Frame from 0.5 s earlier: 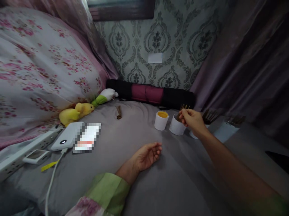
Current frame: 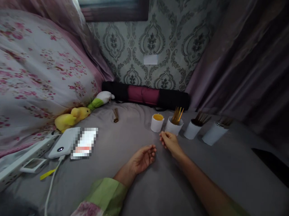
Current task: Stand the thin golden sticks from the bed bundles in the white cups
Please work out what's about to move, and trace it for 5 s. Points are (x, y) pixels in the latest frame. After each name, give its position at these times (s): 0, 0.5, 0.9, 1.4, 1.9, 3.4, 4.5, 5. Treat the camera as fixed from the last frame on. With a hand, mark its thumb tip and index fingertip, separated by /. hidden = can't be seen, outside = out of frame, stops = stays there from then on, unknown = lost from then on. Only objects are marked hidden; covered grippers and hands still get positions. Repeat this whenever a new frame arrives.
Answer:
left hand: (152, 146)/(155, 147) (152, 146)/(154, 146) (147, 137)/(148, 137) (133, 122)/(133, 122) unknown
right hand: (161, 132)/(160, 136) (155, 133)/(153, 139) (155, 136)/(152, 141) stops

